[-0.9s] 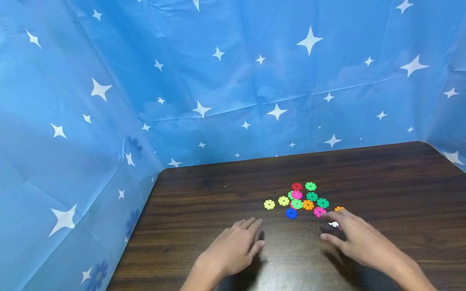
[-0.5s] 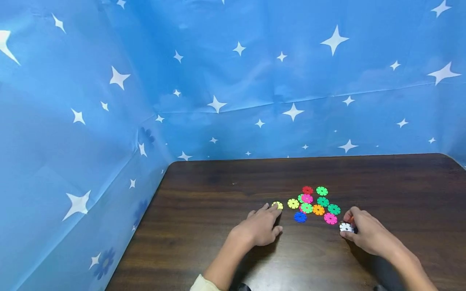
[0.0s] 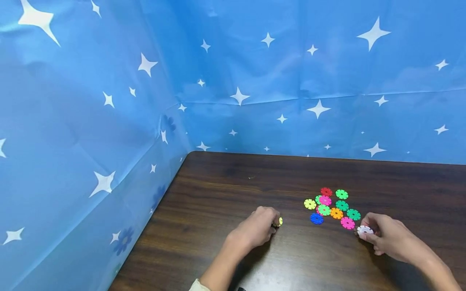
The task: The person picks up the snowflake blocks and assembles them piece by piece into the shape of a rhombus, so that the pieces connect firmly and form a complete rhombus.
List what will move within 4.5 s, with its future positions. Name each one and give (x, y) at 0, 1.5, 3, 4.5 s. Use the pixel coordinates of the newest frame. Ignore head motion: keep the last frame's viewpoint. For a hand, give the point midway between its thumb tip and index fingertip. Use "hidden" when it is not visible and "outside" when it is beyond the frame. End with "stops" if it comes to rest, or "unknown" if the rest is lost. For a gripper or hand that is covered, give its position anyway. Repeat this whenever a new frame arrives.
white snowflake block: (365, 231) (292, 222) (291, 224) (288, 224)
blue snowflake block: (317, 218) (317, 218) (317, 218) (313, 231)
left hand: (267, 224) (277, 224) (278, 219) (279, 218)
right hand: (344, 227) (282, 215) (286, 212) (295, 224)

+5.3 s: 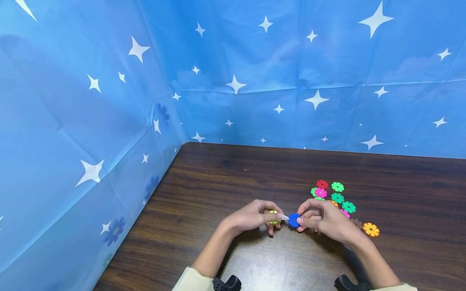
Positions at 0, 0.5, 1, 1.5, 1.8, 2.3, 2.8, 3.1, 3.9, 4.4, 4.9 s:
yellow snowflake block: (274, 217) (273, 216) (272, 217) (268, 212) (267, 211) (264, 212) (263, 209) (263, 211) (265, 216) stops
white snowflake block: (284, 217) (283, 219) (282, 222) (277, 208) (277, 209) (274, 207) (273, 206) (272, 207) (275, 212) stops
blue snowflake block: (294, 220) (291, 222) (290, 224) (284, 208) (284, 209) (282, 208) (280, 205) (279, 206) (282, 212) stops
yellow snowflake block: (305, 196) (305, 196) (305, 196) (305, 196) (305, 196) (278, 236) (280, 232) (289, 232) (295, 211) (292, 212) (291, 213)
left hand: (275, 212) (276, 214) (275, 215) (268, 203) (267, 203) (264, 203) (266, 201) (267, 201) (268, 207) stops
right hand: (287, 212) (285, 214) (283, 215) (273, 219) (274, 222) (272, 230) (269, 226) (276, 226) (284, 207) stops

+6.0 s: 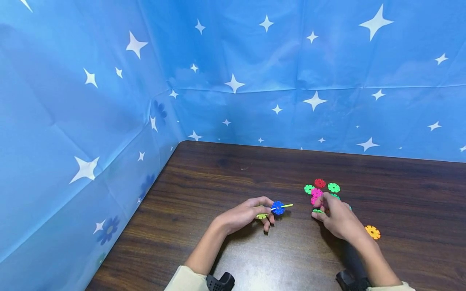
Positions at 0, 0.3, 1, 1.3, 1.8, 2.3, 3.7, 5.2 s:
yellow snowflake block: (287, 206) (288, 207) (287, 210) (287, 210) (285, 212) (286, 202) (282, 196) (289, 204)
light green snowflake block: (318, 212) (305, 211) (297, 210) (296, 210) (294, 212) (294, 199) (287, 191) (295, 199)
right hand: (303, 206) (295, 202) (290, 203) (288, 202) (287, 205) (298, 196) (288, 202) (282, 198)

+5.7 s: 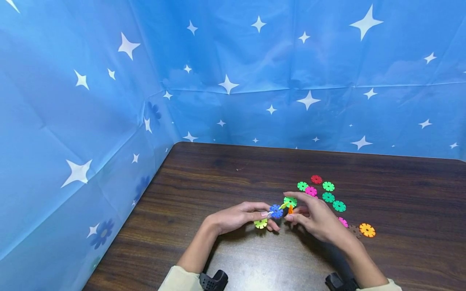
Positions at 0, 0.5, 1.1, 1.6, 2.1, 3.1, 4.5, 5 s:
light green snowflake block: (290, 202) (290, 202) (291, 202) (290, 199) stops
orange snowflake block: (291, 210) (291, 209) (296, 202) (295, 202) (295, 201) (290, 202) stops
right hand: (276, 201) (276, 200) (281, 195) (283, 191) (286, 191) (282, 198) (276, 197) (274, 195)

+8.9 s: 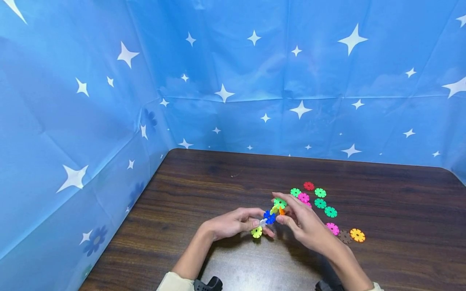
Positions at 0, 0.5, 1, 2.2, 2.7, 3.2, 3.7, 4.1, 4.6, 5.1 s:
yellow snowflake block: (256, 231) (256, 233) (259, 235) (268, 249) (265, 252) (267, 250) (270, 249) (281, 242) (289, 242) (284, 248)
white snowflake block: (263, 223) (263, 224) (264, 227) (270, 237) (268, 240) (270, 239) (273, 237) (280, 231) (284, 231) (281, 235)
blue snowflake block: (269, 217) (270, 218) (270, 219) (271, 228) (270, 231) (271, 230) (273, 228) (278, 221) (281, 221) (277, 224)
yellow snowflake block: (275, 209) (275, 211) (275, 211) (273, 218) (272, 221) (273, 219) (274, 218) (277, 211) stops
light green snowflake block: (280, 203) (280, 204) (280, 204) (276, 207) (275, 210) (274, 209) (274, 207) (274, 200) (271, 201) (270, 203)
left hand: (260, 217) (260, 217) (262, 216) (270, 207) (269, 209) (269, 208) (269, 207) (269, 203) (264, 201) (262, 203)
right hand: (265, 201) (266, 201) (265, 202) (268, 201) (268, 205) (267, 203) (268, 200) (272, 196) (275, 202) (272, 205)

